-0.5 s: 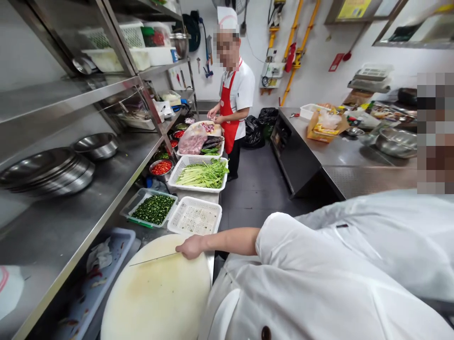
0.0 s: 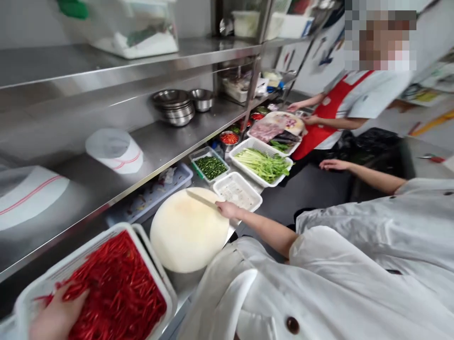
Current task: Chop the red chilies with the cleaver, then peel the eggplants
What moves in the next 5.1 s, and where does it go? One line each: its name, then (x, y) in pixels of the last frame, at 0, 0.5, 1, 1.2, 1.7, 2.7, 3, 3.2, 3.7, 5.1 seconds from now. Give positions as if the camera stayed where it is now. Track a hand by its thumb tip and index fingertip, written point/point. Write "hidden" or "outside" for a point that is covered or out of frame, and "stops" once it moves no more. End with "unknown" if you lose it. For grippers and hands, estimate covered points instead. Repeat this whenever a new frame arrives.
steel cleaver with dark handle: (206, 201) (211, 209) (216, 216) (216, 213) (217, 206) (200, 244) (216, 229) (209, 230) (205, 219) (212, 223)
handful of red chilies: hidden (27, 290) (180, 219) (191, 216) (190, 219) (192, 221) (194, 218) (195, 216) (199, 211) (199, 220)

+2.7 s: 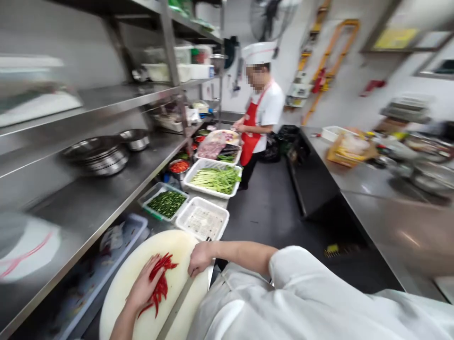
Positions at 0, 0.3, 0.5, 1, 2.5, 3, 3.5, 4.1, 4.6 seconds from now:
steel cleaver with dark handle: (177, 304) (192, 272) (184, 278) (175, 269) (186, 267) (180, 270) (173, 274) (189, 232) (190, 242)
handful of red chilies: (160, 280) (162, 274) (162, 271) (165, 262) (170, 272) (167, 270) (164, 282) (158, 279) (157, 292)
right hand: (193, 278)/(195, 277) (186, 274)/(192, 277) (184, 271)/(191, 276) (178, 254)/(181, 255) (185, 249)/(190, 243) unknown

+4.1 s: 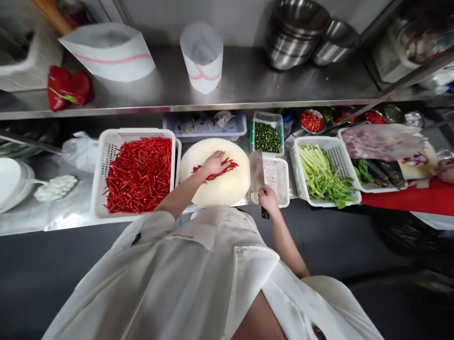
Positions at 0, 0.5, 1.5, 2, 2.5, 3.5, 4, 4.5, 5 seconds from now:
steel cleaver with dark handle: (258, 176) (250, 180) (238, 161) (233, 153) (234, 156) (229, 155) (230, 155) (230, 154) (227, 155)
handful of red chilies: (219, 169) (212, 173) stops
left hand: (229, 167)/(225, 157) (233, 170)/(233, 162) (233, 172)/(235, 172) (234, 172)/(235, 172) (232, 172)/(235, 173) (230, 171)/(232, 171) stops
right hand: (260, 190)/(258, 193) (252, 195)/(251, 192) (245, 174)/(245, 173) (240, 169)/(242, 170) (240, 170)/(240, 171) (235, 171)/(237, 171) (236, 170)/(237, 171) (237, 168)/(237, 170) (233, 169)/(234, 168)

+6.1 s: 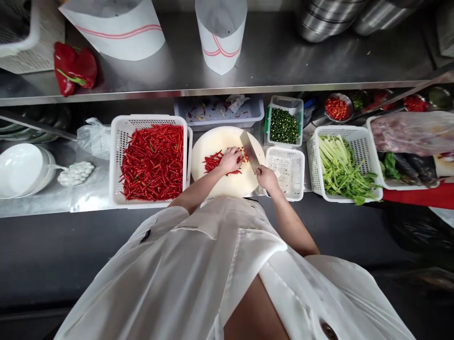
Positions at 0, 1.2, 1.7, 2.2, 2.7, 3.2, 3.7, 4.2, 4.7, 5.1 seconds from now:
steel cleaver with dark handle: (250, 154) (237, 142) (233, 141) (247, 152) (247, 150) (246, 150) (247, 149) (242, 148) (237, 142) (235, 144)
left hand: (240, 161)/(241, 159) (237, 162)/(240, 161) (236, 162)/(237, 162) (238, 174)/(234, 155) (241, 165)/(238, 153) (241, 162)/(240, 158) (242, 172)/(243, 163) (241, 167)/(242, 161) stops
right hand: (258, 169)/(256, 170) (243, 156)/(244, 157) (241, 156)/(241, 157) (256, 166)/(255, 169) (255, 166)/(254, 166) (254, 167)/(253, 166) (257, 165)/(256, 166) (252, 162)/(252, 163) (245, 157)/(247, 158) (244, 159)/(245, 160)

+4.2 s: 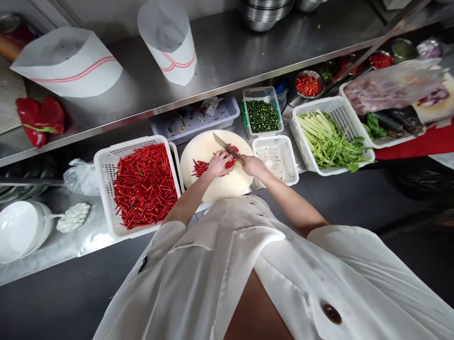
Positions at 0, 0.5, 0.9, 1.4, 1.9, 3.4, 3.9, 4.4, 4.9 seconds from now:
steel cleaver with dark handle: (228, 148) (222, 144) (220, 147) (219, 143) (223, 145) (219, 146) (219, 146) (221, 147) (230, 152)
left hand: (232, 166)/(232, 161) (232, 167)/(232, 163) (229, 165)/(230, 162) (234, 170)/(233, 164) (236, 171)/(236, 169) (228, 167)/(229, 164) (229, 167)/(230, 165) (226, 162)/(227, 160) (225, 159)/(226, 158)

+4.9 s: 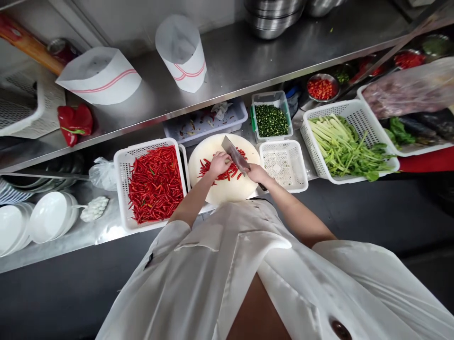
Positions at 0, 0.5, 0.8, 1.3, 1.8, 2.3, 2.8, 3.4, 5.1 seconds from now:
steel cleaver with dark handle: (236, 156) (236, 152) (235, 149) (236, 149) (236, 152) (230, 148) (228, 147) (227, 151) hidden
left hand: (231, 162)/(232, 162) (242, 177)/(236, 162) (240, 172)/(234, 157) (239, 174)/(235, 163) (241, 168)/(242, 167) (239, 168)/(240, 166) (238, 170)/(240, 169) (235, 173)/(237, 171) (222, 166)/(225, 166)
right hand: (244, 168)/(242, 169) (246, 162)/(245, 163) (247, 160)/(247, 160) (247, 162)/(246, 160) (246, 163)/(247, 163) (241, 161)/(244, 160) (239, 162)/(243, 162) (238, 165)/(241, 165) unknown

